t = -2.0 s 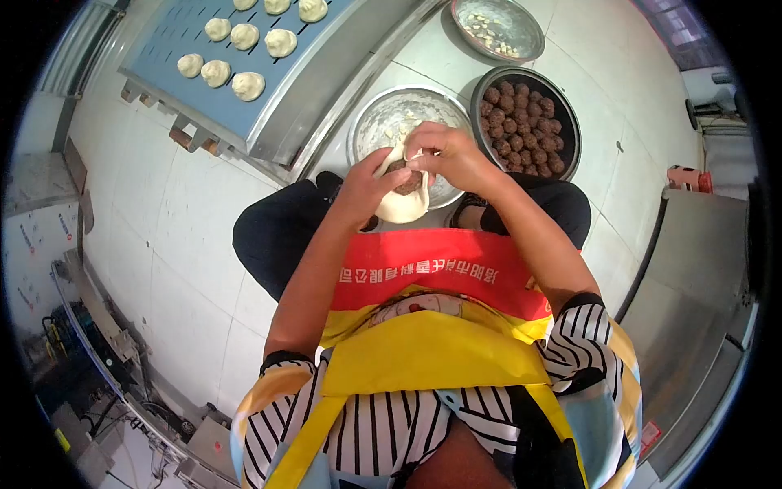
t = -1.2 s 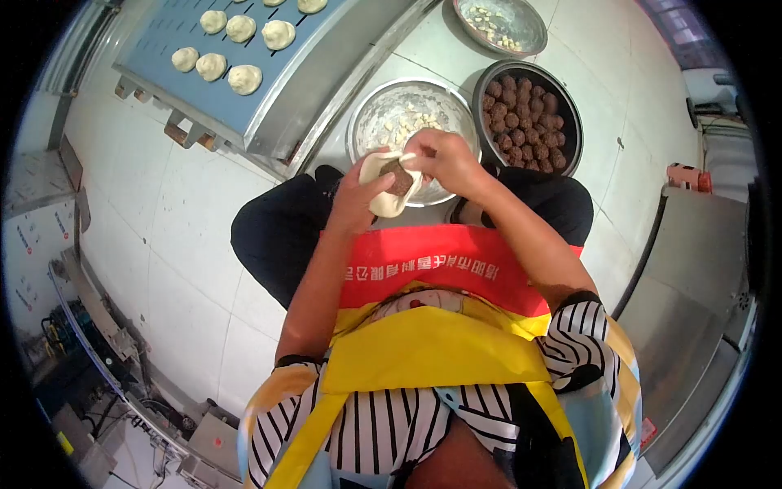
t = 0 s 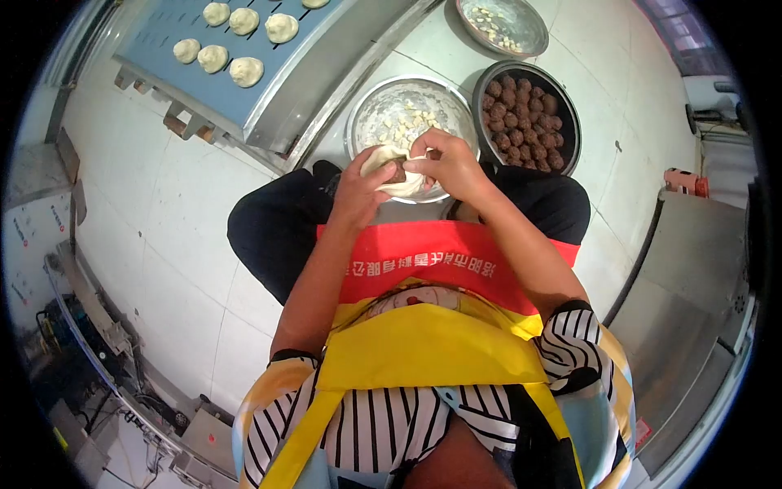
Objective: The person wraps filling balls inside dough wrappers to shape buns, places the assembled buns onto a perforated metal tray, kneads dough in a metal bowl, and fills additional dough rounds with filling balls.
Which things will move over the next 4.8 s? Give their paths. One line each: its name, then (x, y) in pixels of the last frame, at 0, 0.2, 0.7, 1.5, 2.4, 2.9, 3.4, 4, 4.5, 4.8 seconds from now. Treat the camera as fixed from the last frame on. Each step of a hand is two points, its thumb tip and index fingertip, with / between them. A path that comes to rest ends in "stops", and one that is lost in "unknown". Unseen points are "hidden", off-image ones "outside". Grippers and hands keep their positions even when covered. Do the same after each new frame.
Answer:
white filled dough bun: (392, 171) (396, 174) (397, 180) (391, 170) (392, 159) (389, 164) (389, 165) (380, 170) (383, 157) (393, 161)
left hand: (391, 164)/(389, 147) (395, 163)/(396, 150) (397, 169)/(402, 155) (394, 161)/(390, 149) (365, 145)/(382, 135) (353, 139)/(384, 138) (363, 121)/(391, 136) (368, 110)/(397, 135) (358, 119)/(392, 132) (376, 120)/(403, 135)
right hand: (407, 165)/(417, 160) (406, 169)/(415, 162) (404, 175)/(410, 170) (408, 170)/(410, 158) (400, 149)/(403, 144) (400, 163)/(401, 155) (397, 165)/(399, 154) (388, 181)/(374, 150) (390, 160)/(396, 110) (374, 169)/(383, 130)

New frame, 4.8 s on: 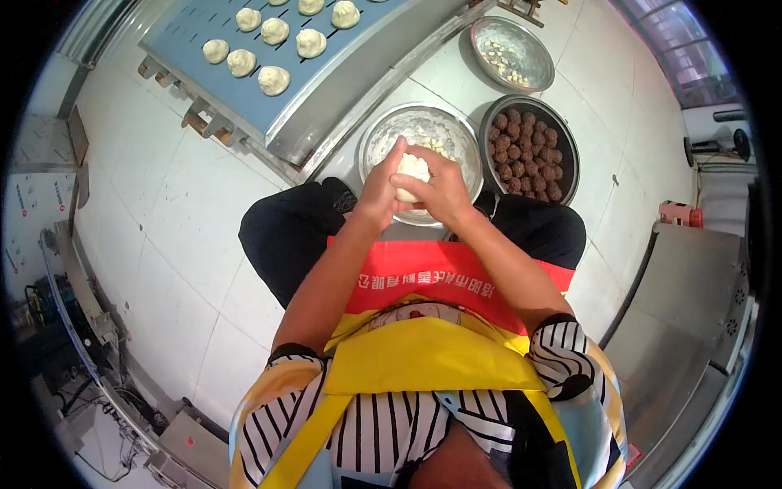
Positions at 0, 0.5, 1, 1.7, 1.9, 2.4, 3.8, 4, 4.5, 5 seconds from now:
left hand: (399, 138)/(420, 155) (389, 140)/(417, 144) (396, 133)/(425, 143) (404, 143)/(430, 158) (390, 137)/(419, 144) (390, 140)/(415, 146) (391, 141)/(412, 146) (388, 146)/(412, 147) (384, 147)/(414, 154) (381, 147)/(393, 147)
right hand: (394, 183)/(404, 149) (403, 173)/(403, 145) (400, 176)/(408, 139) (400, 185)/(400, 176) (392, 173)/(399, 145) (389, 172)/(394, 151) (390, 180)/(389, 158) (394, 181)/(391, 160) (390, 170)/(390, 155) (400, 170)/(421, 162)

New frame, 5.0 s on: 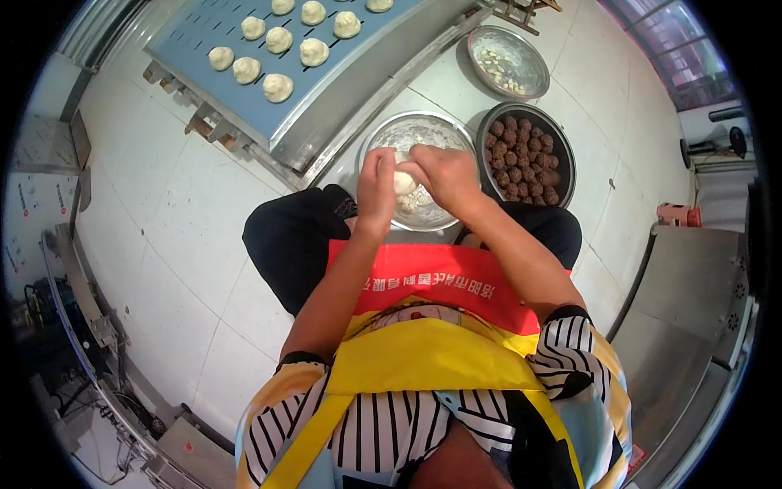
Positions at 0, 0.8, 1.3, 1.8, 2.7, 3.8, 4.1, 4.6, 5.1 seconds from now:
white filled dough bun: (402, 182) (398, 158) (406, 154) (429, 162) (449, 156) (432, 164) (427, 165) (410, 170) (405, 165)
left hand: (382, 150)/(393, 151) (412, 169)/(398, 134) (408, 153)/(400, 133) (391, 129)/(442, 135) (412, 115)/(452, 134) (399, 121)/(442, 139) (388, 125)/(440, 137) (376, 126)/(420, 137) (372, 133)/(404, 137)
right hand: (400, 171)/(420, 164) (420, 139)/(429, 142) (440, 130)/(431, 133) (431, 199)/(433, 126) (431, 170)/(438, 130) (416, 181)/(420, 138) (408, 181)/(414, 136) (396, 184)/(399, 143) (390, 178)/(392, 138)

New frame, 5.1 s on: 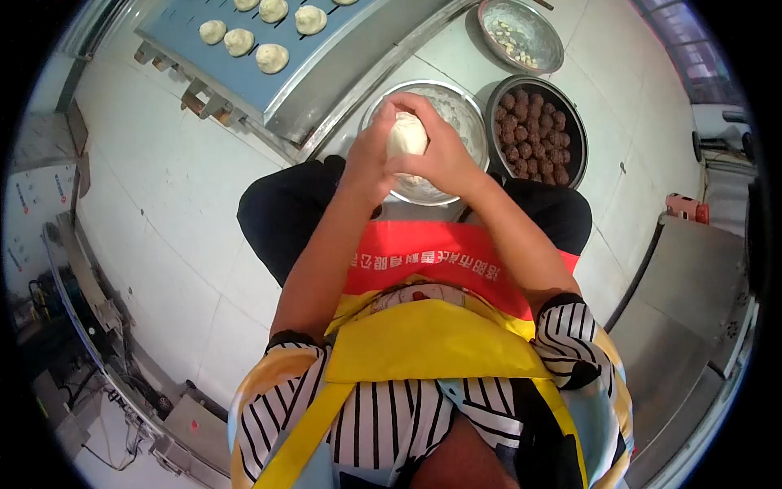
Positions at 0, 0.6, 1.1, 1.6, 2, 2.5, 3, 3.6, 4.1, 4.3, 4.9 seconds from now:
white filled dough bun: (407, 141) (398, 150) (388, 141) (372, 81) outside outside outside outside stops
left hand: (370, 105)/(407, 108) (355, 106)/(409, 122) (351, 112)/(397, 110) (346, 53)/(386, 54) (201, 63)/(180, 70) (193, 78)/(190, 86) stops
right hand: (389, 156)/(392, 110) (394, 180)/(389, 122) (400, 166)/(392, 119) (388, 103)/(361, 52) outside outside outside outside outside outside outside

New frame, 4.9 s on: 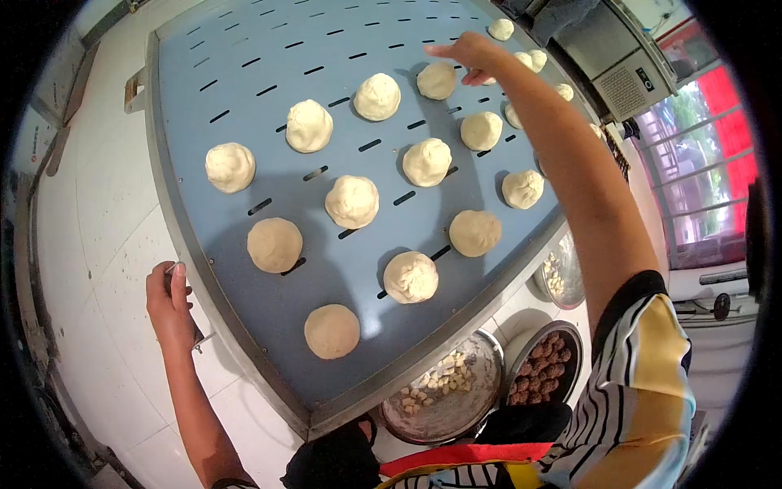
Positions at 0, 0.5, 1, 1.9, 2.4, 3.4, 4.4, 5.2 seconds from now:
clump of dough scraps: (442, 378) (442, 378) (442, 378) (442, 378) (442, 378) (428, 383) (426, 395) (416, 389)
left hand: (179, 265)/(175, 265) (177, 264)/(175, 264) (179, 267)/(175, 265) (179, 257)/(165, 242) (438, 422)/(432, 399) (401, 355)/(378, 348) (431, 381)/(436, 358) (424, 400)/(418, 376)
right hand: (422, 47)/(456, 59) (417, 65)/(441, 46) (369, 118)/(357, 83) (484, 379)/(511, 329) (471, 416)/(480, 403) (446, 343)/(457, 340) (460, 370)/(460, 363) (424, 406)/(430, 381)

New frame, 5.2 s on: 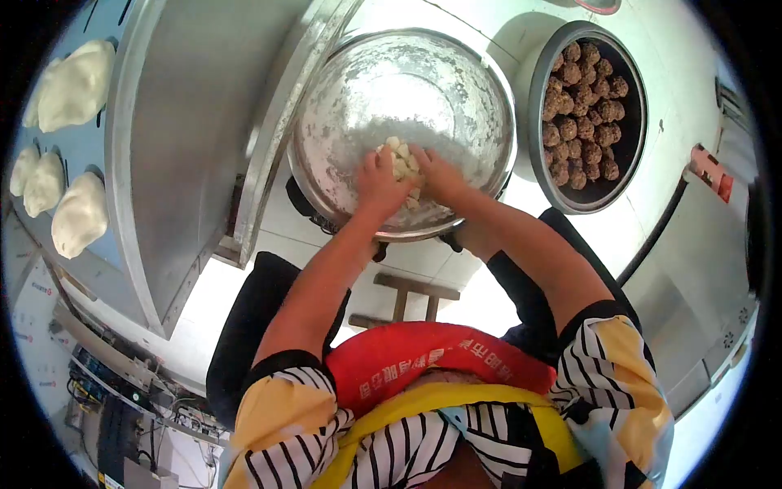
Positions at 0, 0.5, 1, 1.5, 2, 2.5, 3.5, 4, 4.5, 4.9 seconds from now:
clump of dough scraps: (402, 165) (388, 154) (418, 223) (408, 277) (506, 352) (531, 402) (454, 386) (289, 288) (343, 250) (364, 247)
left hand: (413, 179)/(388, 146) (384, 140)/(384, 144) (393, 155)/(420, 152) (375, 185)/(402, 179) (507, 289)/(500, 274) (533, 376)/(544, 329) (412, 337)/(413, 278) (262, 260)/(282, 217) (337, 231)/(345, 216) (358, 230)/(366, 218)
right hand: (420, 188)/(414, 148) (380, 175)/(382, 151) (407, 180)/(416, 145) (403, 231)/(401, 219) (532, 225)/(480, 230) (571, 269)/(541, 271) (459, 308)/(463, 279) (391, 141)/(386, 123) (399, 143)/(392, 130) (398, 151)/(391, 142)

